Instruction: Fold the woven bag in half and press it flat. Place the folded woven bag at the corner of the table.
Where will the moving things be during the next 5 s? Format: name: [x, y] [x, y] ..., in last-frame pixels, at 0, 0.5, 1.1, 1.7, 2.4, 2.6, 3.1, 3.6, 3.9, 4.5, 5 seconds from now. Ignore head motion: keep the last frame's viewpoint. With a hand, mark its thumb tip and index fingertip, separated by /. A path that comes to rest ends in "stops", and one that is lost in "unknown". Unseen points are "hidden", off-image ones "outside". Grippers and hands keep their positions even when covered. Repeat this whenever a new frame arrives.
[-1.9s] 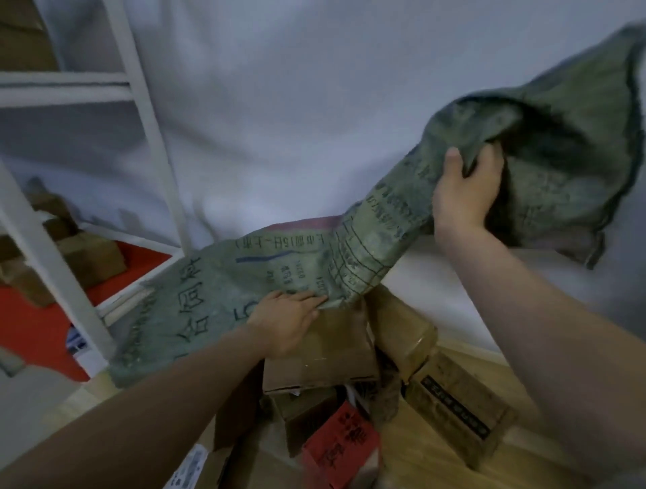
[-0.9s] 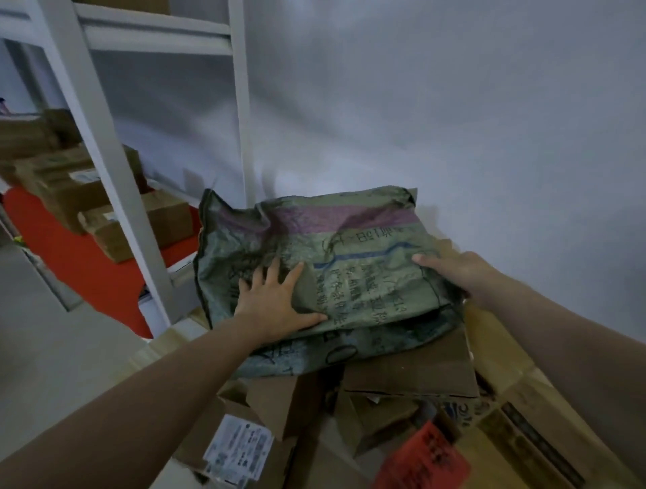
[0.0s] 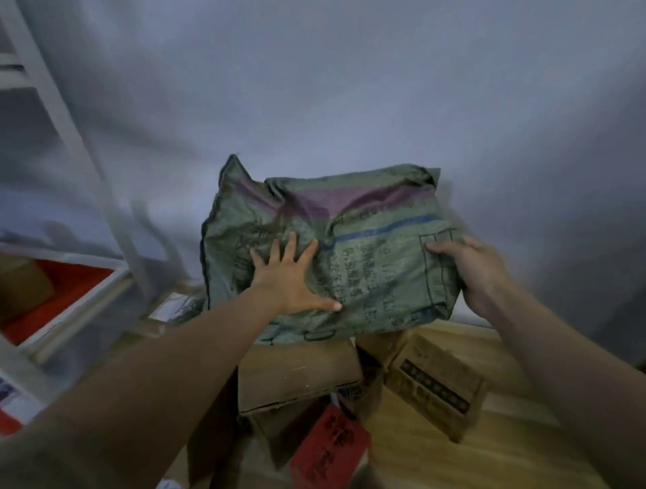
green woven bag: [331, 252] [284, 247] [242, 262] [243, 264] [384, 142] [477, 180] [574, 331] [575, 392] [578, 390] [570, 374] [570, 374]
red box with black print: [330, 449] [330, 449] [330, 449] [330, 449] [330, 449] [330, 449] [330, 449] [330, 449] [330, 449] [330, 449] [353, 438]
large plain cardboard box: [298, 373] [298, 373] [298, 373] [298, 373] [298, 373] [298, 373] [298, 373] [298, 373] [298, 373] [307, 355] [309, 363]
taped box with printed barcode: hidden hidden hidden hidden hidden hidden hidden hidden outside outside [450, 481]
left hand: [340, 305]/[316, 238] [290, 275]/[285, 252] [224, 267]/[218, 236] [217, 277]/[202, 239] [303, 125]/[314, 165] [416, 192]/[392, 171] [532, 327]/[515, 313] [507, 345]/[505, 340] [473, 314]/[485, 309] [310, 330]/[315, 312] [304, 417]/[308, 326]
right hand: [422, 245]/[427, 238] [295, 210]/[311, 212] [251, 245]/[252, 247] [249, 257]/[267, 236] [422, 167]/[429, 152] [528, 222]/[540, 203] outside [539, 434]/[525, 390] [507, 397]/[518, 373] outside [343, 404]/[340, 353]

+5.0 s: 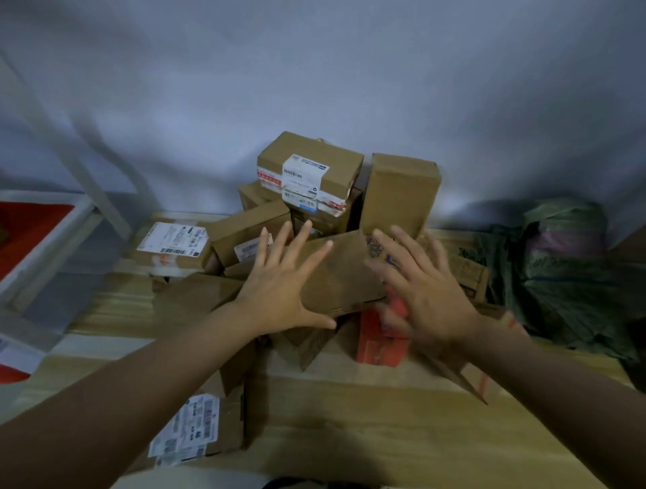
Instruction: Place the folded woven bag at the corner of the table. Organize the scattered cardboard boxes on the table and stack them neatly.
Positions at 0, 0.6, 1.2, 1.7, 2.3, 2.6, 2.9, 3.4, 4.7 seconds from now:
flat box with torn label: [192, 423] [192, 423] [192, 423] [192, 423] [192, 423] [192, 423] [192, 423] [192, 423] [182, 434]
box with large pale label: [202, 318] [202, 318] [202, 318] [202, 318] [202, 318] [202, 318] [202, 318] [201, 341] [127, 365]
box with red and white tape: [310, 171] [310, 171] [304, 163] [214, 165] [173, 179] [180, 195] stops
flat box with red-lettered tape: [250, 234] [250, 229] [251, 229] [251, 229] [251, 229] [257, 229] [243, 237] [239, 241] [239, 241]
flat box with blue-edged label: hidden [282, 266] [282, 266] [282, 266] [282, 266] [282, 266] [282, 266] [275, 273] [288, 281]
small box with handwritten number sticker: [306, 343] [306, 343] [306, 343] [306, 343] [306, 343] [306, 343] [306, 343] [290, 343] [329, 327]
red box with black print: [384, 333] [381, 316] stops
box with blue floral pattern: [380, 291] [380, 291] [380, 291] [380, 291] [378, 271] [377, 262] [385, 257] [372, 251] [372, 251]
large plain cardboard box: [328, 274] [368, 250] [338, 260] [438, 224] [452, 264] stops
taped box with printed barcode: [479, 353] [494, 345] [494, 345] [494, 345] [494, 345] [494, 345] [494, 345] [494, 345] hidden
left hand: [336, 321]/[327, 237] [260, 263]/[270, 236] [357, 205]/[378, 167] [261, 183]/[261, 156] [259, 186]/[244, 139] [276, 249]/[272, 210] [231, 247]/[222, 209] [234, 316]/[232, 262] [106, 421]/[90, 435]
right hand: [374, 304]/[365, 259] [405, 252]/[386, 212] [299, 278]/[292, 238] [383, 240]/[390, 204] [331, 255]/[324, 218] [380, 264]/[374, 234] [402, 248]/[386, 218] [255, 330]/[248, 284] [279, 417]/[264, 358]

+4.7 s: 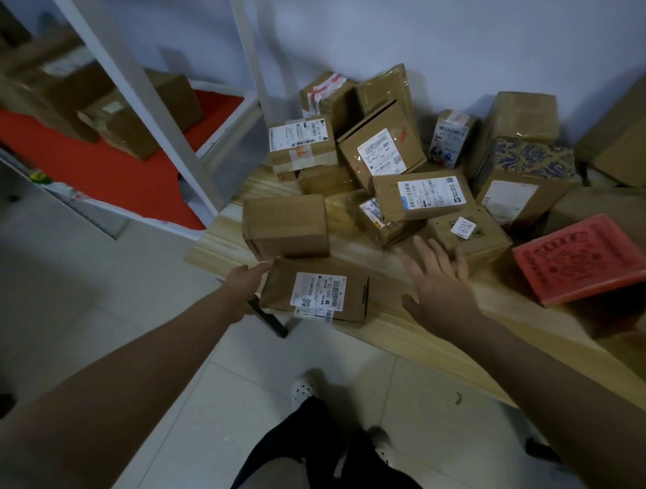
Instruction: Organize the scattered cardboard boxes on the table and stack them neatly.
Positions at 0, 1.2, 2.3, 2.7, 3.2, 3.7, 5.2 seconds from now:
flat box with torn label: [315, 292] [298, 281] [318, 293] [318, 289] [326, 259] [334, 265] [334, 265]
box with large pale label: [286, 227] [249, 216] [238, 224] [238, 221] [238, 236] stops
small labeled box with orange tape: [302, 143] [302, 143] [302, 143] [302, 143] [302, 143] [301, 140] [256, 187]
long box with yellow-marked label: [325, 179] [325, 179] [325, 179] [325, 179] [325, 179] [325, 179] [326, 153]
left hand: [272, 261]/[255, 270] [213, 205]/[220, 210] [218, 242]/[238, 209] [245, 252]/[255, 188] [236, 266]/[268, 211] [276, 125]/[279, 156] [253, 185]/[257, 177]
right hand: [404, 299]/[401, 248] [284, 200]/[295, 213] [338, 293]/[378, 272] [320, 322]/[317, 257] [303, 254]/[319, 209] [304, 151]/[329, 140] [309, 181]/[293, 148]

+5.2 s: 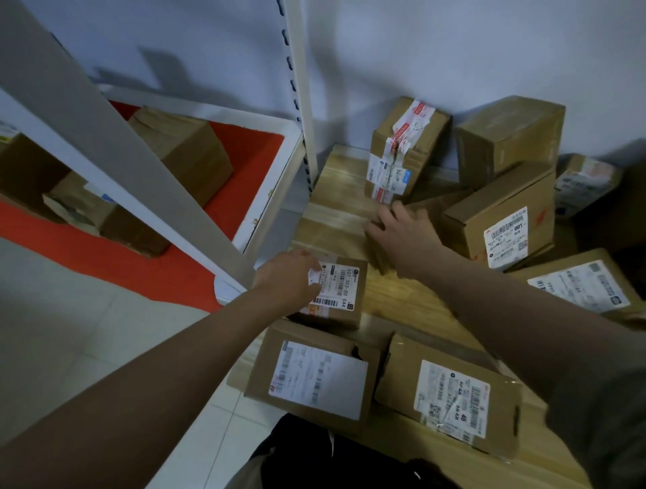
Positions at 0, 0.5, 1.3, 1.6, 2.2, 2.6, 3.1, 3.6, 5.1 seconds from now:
long box with yellow-marked label: [419, 227] [461, 207] [385, 219] [371, 234] [369, 219] [360, 219] [370, 230] [375, 230] [388, 229]
box with white O logo: [508, 136] [508, 136] [508, 136] [508, 136] [508, 136] [508, 136] [508, 136] [508, 136] [559, 162]
flat box with red-lettered tape: [503, 220] [503, 220] [503, 220] [503, 220] [503, 220] [442, 244] [466, 250] [458, 264] [458, 264]
left hand: [321, 282]/[321, 263] [361, 216]/[347, 220] [329, 212]/[329, 204] [314, 230]/[289, 216] [351, 258]/[364, 173] [337, 255]/[358, 179] [342, 257]/[373, 192] [348, 223]/[349, 199] [397, 213]/[385, 197]
right hand: [395, 265]/[366, 217] [465, 231]/[525, 154] [429, 232]/[452, 208] [391, 238]/[431, 206] [401, 226]/[425, 211] [398, 278]/[418, 237] [455, 280]/[469, 247] [388, 184]/[402, 124] [523, 165]/[576, 117]

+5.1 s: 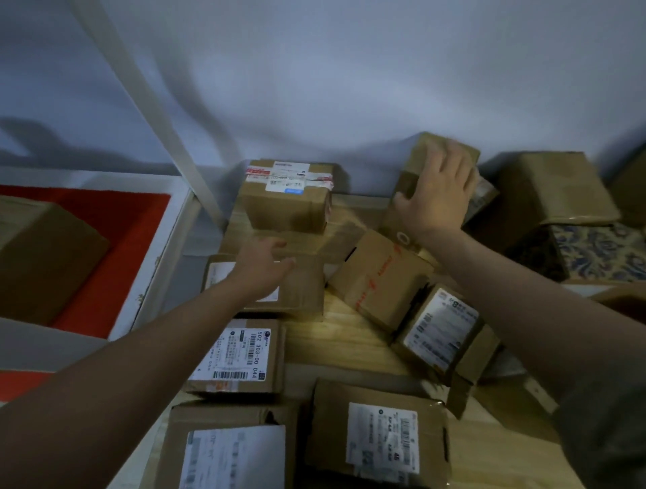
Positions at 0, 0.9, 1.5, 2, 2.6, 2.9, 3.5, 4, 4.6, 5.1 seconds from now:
long box with yellow-marked label: [268, 284] [268, 284] [268, 284] [268, 284] [271, 284] [270, 289] [254, 286] stops
box with white O logo: [429, 187] [413, 197] [374, 212] [339, 210] [288, 202] [279, 220] [268, 229] stops
tiny box with blue handwriting: [481, 195] [481, 195] [481, 195] [481, 195] [481, 195] [481, 195] [481, 195] [456, 196] [373, 210] [373, 205]
left hand: [295, 258]/[284, 241] [457, 207]/[379, 172] [357, 266]/[320, 180] [285, 270]/[269, 179] [251, 285]/[222, 256] [245, 296]/[221, 261] [335, 265]/[338, 230] [366, 305]/[363, 276] [361, 304]/[361, 277] [380, 289]/[343, 269]
right hand: [400, 193]/[432, 145] [489, 219]/[483, 182] [476, 178]/[435, 195] [415, 190]/[384, 204] [327, 192]/[318, 207] [310, 203]/[312, 219] [407, 247]/[423, 234] [443, 214]/[473, 180] [402, 215]/[413, 217] [400, 259]/[410, 263]

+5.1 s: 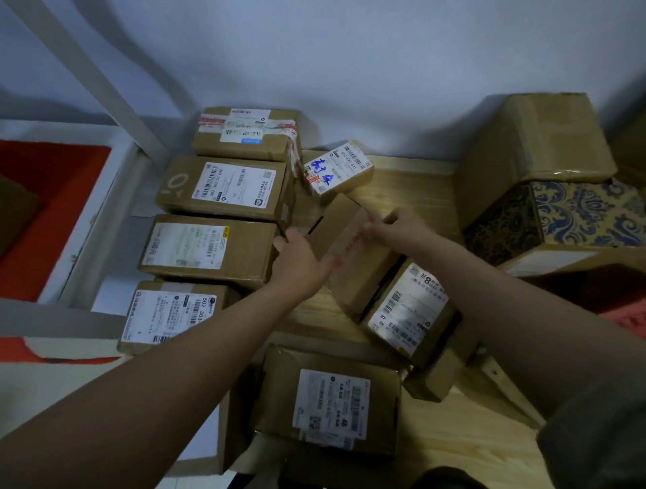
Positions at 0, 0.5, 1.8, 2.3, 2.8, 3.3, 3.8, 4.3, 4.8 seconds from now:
flat box with red-lettered tape: [351, 252] [370, 218] [350, 199] [372, 219] stops
small box with barcode label: [411, 308] [411, 308] [411, 308] [419, 297] [392, 303] [345, 301] stops
flat box with blue-edged label: [444, 363] [444, 363] [444, 363] [444, 363] [449, 342] [452, 334] [424, 291] [418, 285] [459, 221]
left hand: [337, 252]/[301, 231] [336, 212]/[340, 197] [307, 239]/[311, 234] [421, 332]/[409, 272] [377, 344]/[390, 260] [486, 397]/[463, 326] [409, 311]/[403, 296] [398, 306]/[387, 289] [345, 354]/[346, 344]
right hand: [363, 221]/[377, 226] [433, 200]/[436, 206] [393, 184]/[384, 186] [435, 230]/[427, 232] [448, 273]/[442, 260] [471, 271]/[465, 255] [530, 277]/[527, 254] [441, 312]/[438, 306] [463, 259]/[463, 242]

